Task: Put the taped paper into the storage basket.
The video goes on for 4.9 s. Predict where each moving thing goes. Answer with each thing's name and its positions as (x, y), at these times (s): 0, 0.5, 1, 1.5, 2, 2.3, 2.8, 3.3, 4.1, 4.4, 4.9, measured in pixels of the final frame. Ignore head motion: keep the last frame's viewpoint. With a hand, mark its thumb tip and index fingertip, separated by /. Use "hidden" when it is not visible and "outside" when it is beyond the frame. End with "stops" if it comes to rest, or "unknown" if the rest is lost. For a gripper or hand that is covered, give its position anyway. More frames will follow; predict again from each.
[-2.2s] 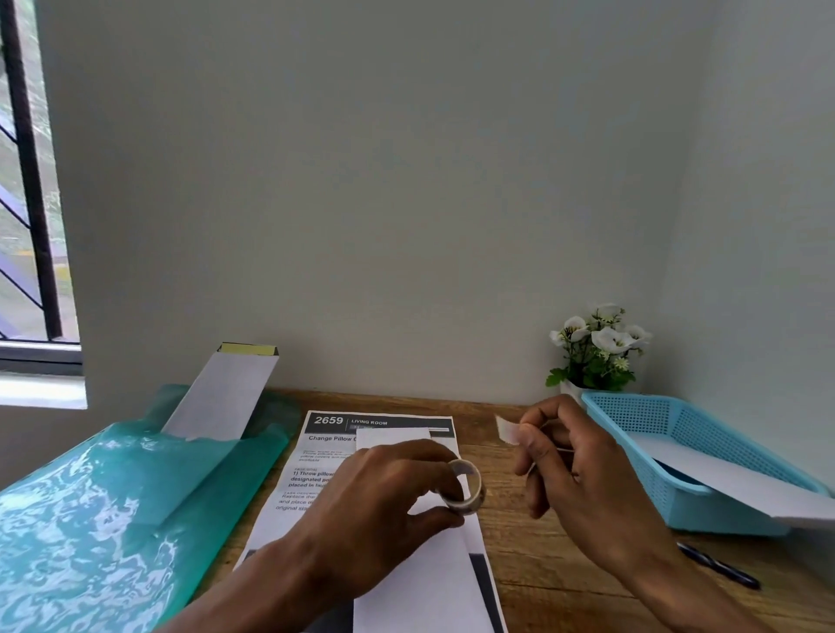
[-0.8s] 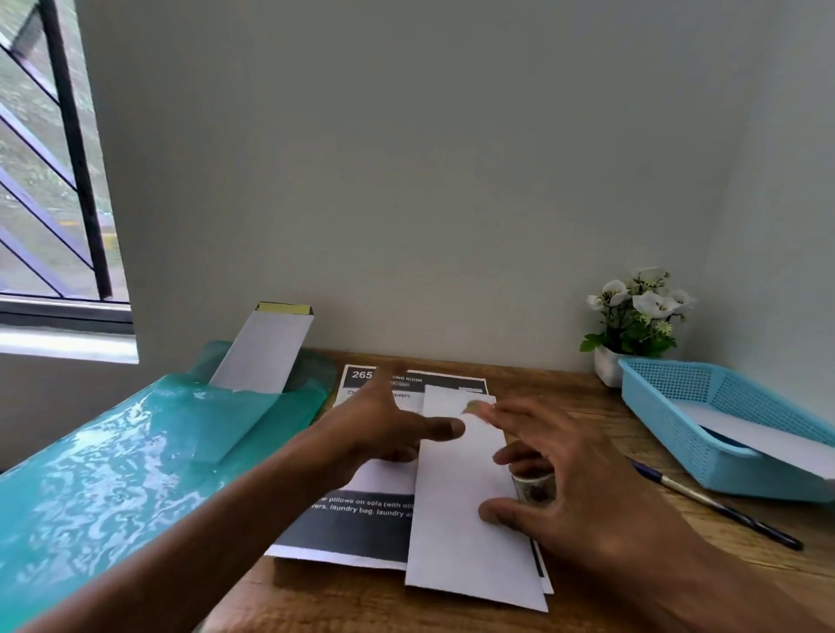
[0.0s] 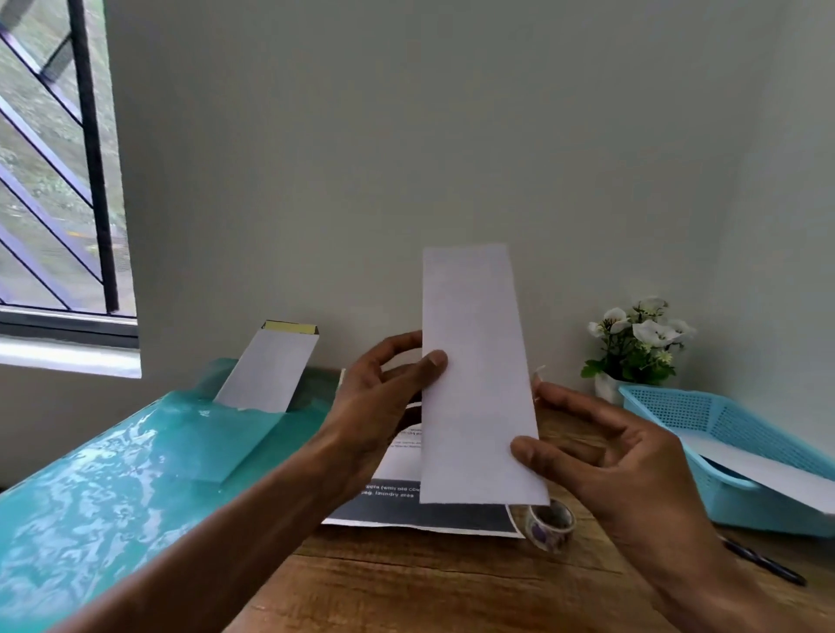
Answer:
white envelope: (475, 378) (452, 314) (488, 332) (487, 343) (485, 348) (487, 349) (482, 345) (485, 324) (482, 341) (469, 335) (446, 410)
pink piece of stamp tape: (538, 376) (541, 411) (522, 455) (522, 460) (522, 462) (521, 462) (519, 457) (517, 452) (524, 460) (508, 453) (485, 508)
left hand: (444, 357)/(446, 342) (472, 412)/(469, 394) (500, 439)/(493, 418) (499, 441)/(498, 422) (500, 446)/(500, 426) (502, 442)/(500, 425) (510, 451)/(501, 424) (509, 447)/(496, 416) (515, 460)/(508, 422) (498, 468)/(490, 424) (454, 388)/(433, 363)
right hand: (527, 456)/(543, 387) (547, 427)/(557, 415) (517, 461)/(545, 445) (517, 461)/(543, 441) (519, 460)/(543, 445) (516, 464)/(540, 443) (508, 466)/(533, 445) (515, 465)/(542, 433) (532, 453)/(546, 415) (531, 476)/(537, 428) (518, 426)/(534, 379)

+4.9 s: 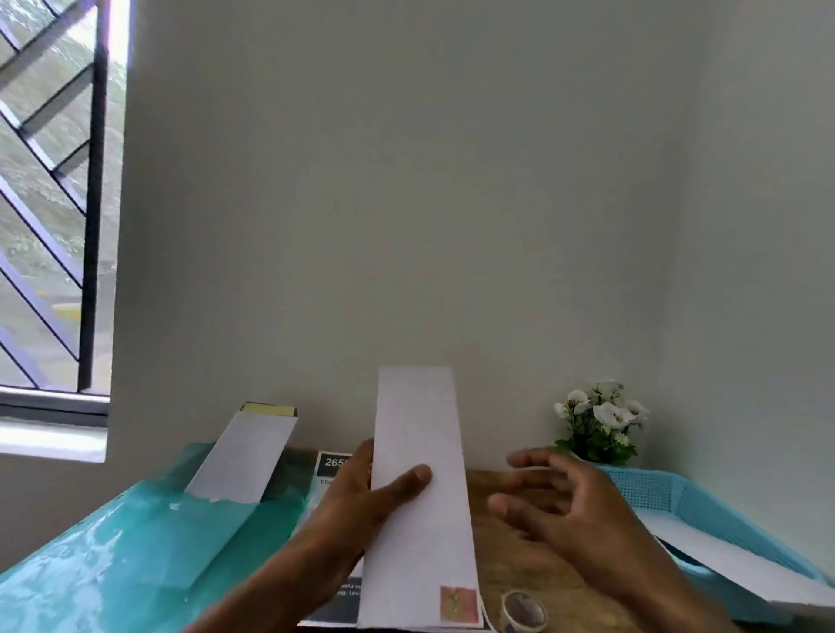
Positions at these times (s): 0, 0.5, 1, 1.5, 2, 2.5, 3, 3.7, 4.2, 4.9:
white envelope: (420, 499) (459, 481) (546, 403) (721, 470) (717, 545) (714, 538) stops
pink piece of stamp tape: (458, 604) (464, 549) (471, 488) (689, 490) hidden hidden hidden hidden hidden hidden
small roll of patterned tape: (523, 613) (523, 613) (523, 613) (523, 613) (523, 613) (523, 613) (523, 613) (585, 573) (595, 579) (595, 579)
printed paper sheet: (326, 489) (326, 489) (326, 489) (326, 489) (326, 489) (326, 489) (415, 524) (436, 617) (409, 585) (414, 569)
left hand: (427, 477)/(408, 449) (473, 500)/(454, 444) (539, 403)/(517, 338) outside outside (792, 604)/(788, 583) (448, 499)/(421, 482) (406, 541)/(384, 536) (352, 508)/(340, 482) (338, 503)/(339, 487)
right hand: (486, 517)/(501, 467) (501, 335)/(497, 332) (680, 355)/(638, 330) outside outside outside outside/(530, 541) (550, 577)/(543, 516) (446, 523)/(463, 484) (481, 500)/(479, 484)

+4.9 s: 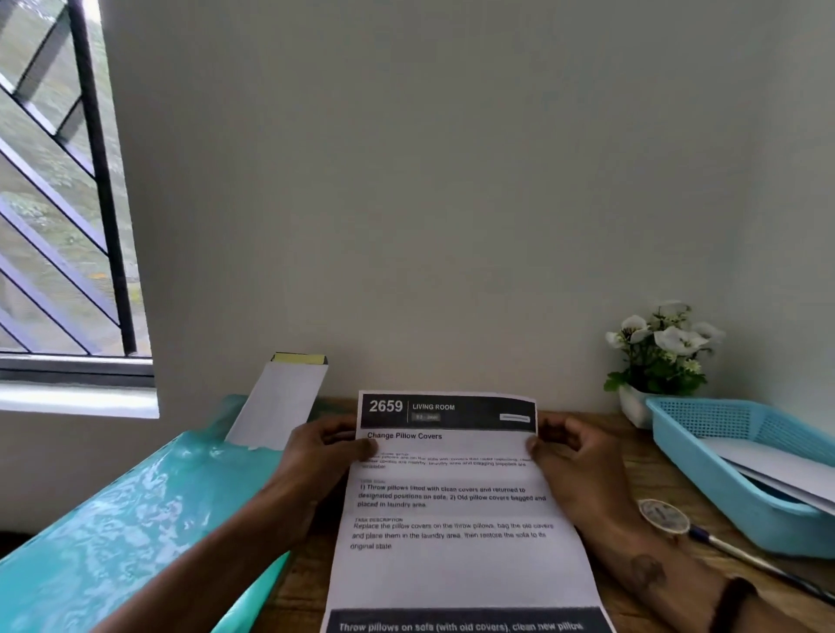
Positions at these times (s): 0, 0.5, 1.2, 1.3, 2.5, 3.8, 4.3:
printed paper sheet: (454, 516) (466, 520) (444, 527) (434, 524) (446, 497) (422, 454) (432, 460)
left hand: (372, 450)/(373, 434) (352, 422)/(365, 427) (382, 445)/(372, 417) (376, 438)/(369, 416) (382, 453)/(373, 414) (359, 415)/(358, 413) (387, 439)/(374, 411)
right hand: (527, 441)/(523, 425) (539, 438)/(520, 430) (507, 435)/(520, 405) (497, 446)/(523, 393) (541, 436)/(523, 415) (514, 458)/(495, 443) (482, 462)/(487, 429)

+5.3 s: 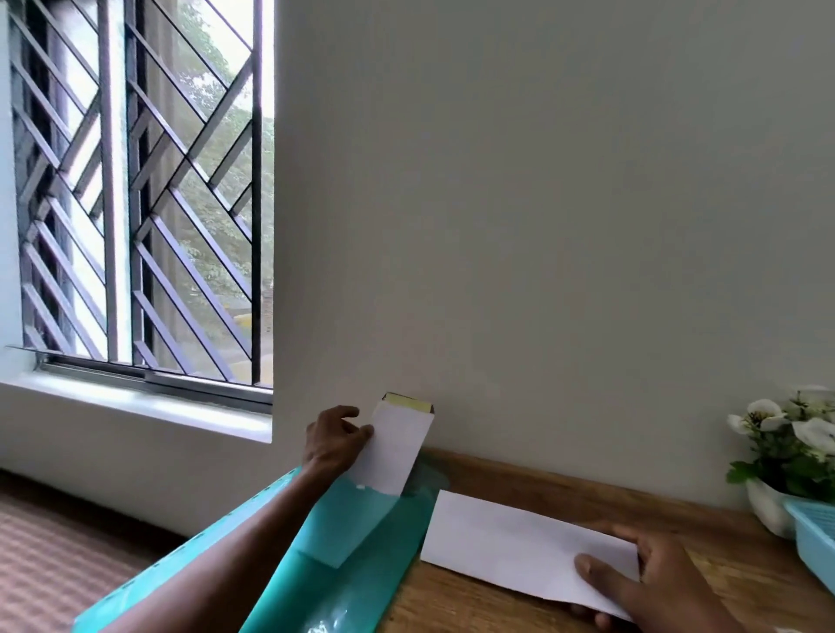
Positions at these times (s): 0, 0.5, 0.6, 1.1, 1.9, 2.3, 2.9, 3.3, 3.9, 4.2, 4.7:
printed paper sheet: (528, 551) (521, 527) (520, 522) (592, 490) (572, 501) (548, 540) (563, 547) (567, 565) hidden hidden hidden
white envelope with yellow flap: (381, 470) (383, 383) (397, 344) (363, 455) (349, 497) (344, 496) (400, 502) (410, 506) (447, 486) (491, 476) outside
left hand: (371, 424)/(358, 415) (373, 318)/(373, 317) (384, 289)/(386, 286) (432, 390)/(427, 402) (426, 431)/(412, 461) (422, 428)/(406, 464) (490, 592)/(496, 458) (507, 582)/(512, 460) (560, 563)/(556, 440) (623, 542)/(599, 413) (579, 511)/(564, 504)

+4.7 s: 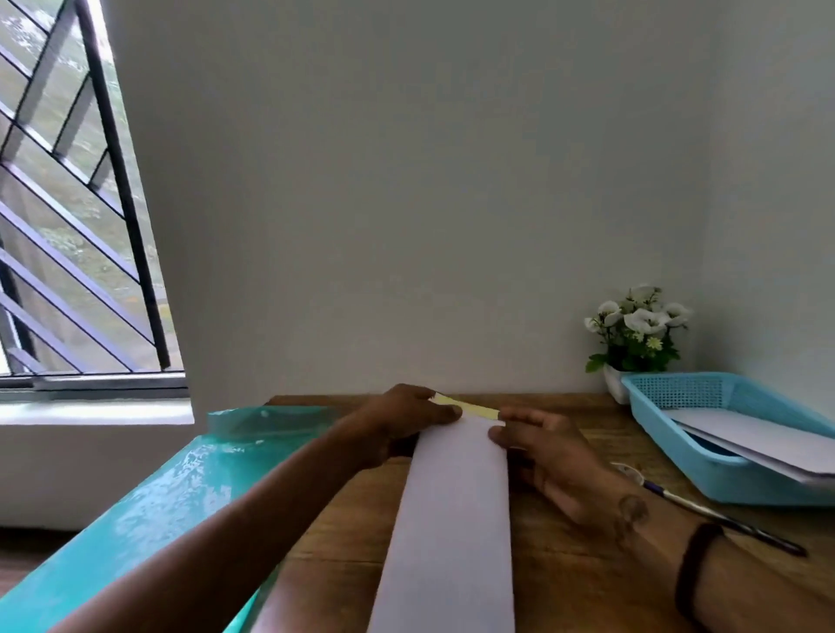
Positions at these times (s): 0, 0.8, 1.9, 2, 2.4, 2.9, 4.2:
small roll of patterned tape: (628, 474) (628, 474) (616, 485) (598, 482) (492, 454) (482, 451) (536, 482)
white envelope with yellow flap: (453, 516) (479, 537) (469, 520) stops
left hand: (460, 416)/(453, 415) (448, 403)/(472, 425) (441, 449)/(464, 414) (464, 450)/(477, 418) (502, 454)/(500, 421) (506, 468)/(494, 421) (561, 490)/(557, 450)
right hand: (489, 434)/(489, 413) (463, 407)/(450, 388) (598, 497)/(572, 450) (565, 488)/(547, 436) (474, 479)/(475, 399) (489, 465)/(490, 437) (580, 385)/(581, 386)

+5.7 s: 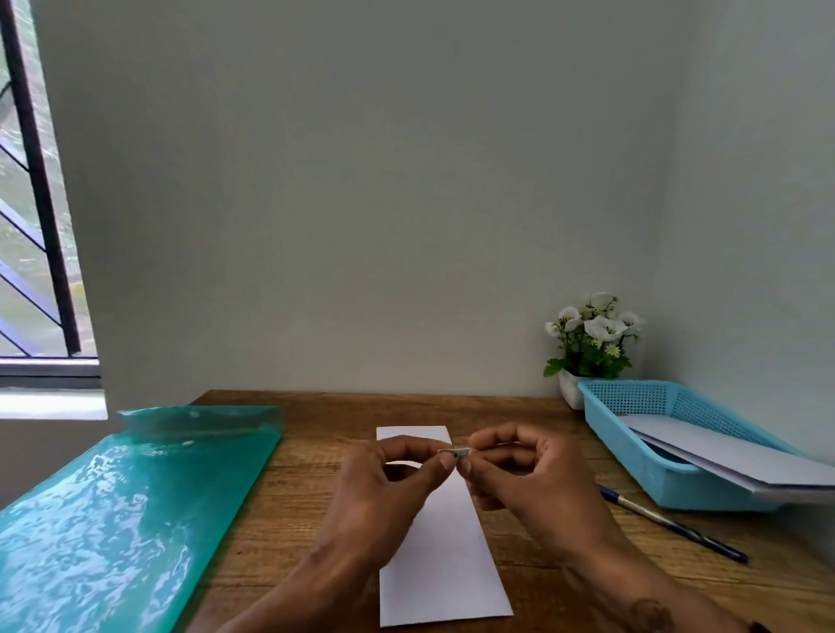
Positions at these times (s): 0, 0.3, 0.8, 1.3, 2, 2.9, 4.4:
white envelope with yellow flap: (433, 529) (433, 529) (433, 529) (439, 487) (402, 363) (408, 363) (382, 383)
teal piece of stamp tape: (455, 452) (450, 465) (440, 480) (472, 422) (459, 455) (454, 468) (445, 473)
left hand: (451, 450)/(453, 450) (444, 454)/(448, 453) (424, 422)/(367, 397) (436, 484)/(426, 483) (405, 419)/(410, 399) (449, 462)/(428, 420) (414, 417)/(390, 396)
right hand: (459, 461)/(473, 441) (451, 469)/(454, 458) (446, 498)/(449, 481) (468, 454)/(475, 429) (461, 458)/(463, 461) (456, 462)/(461, 463) (460, 499)/(477, 437)

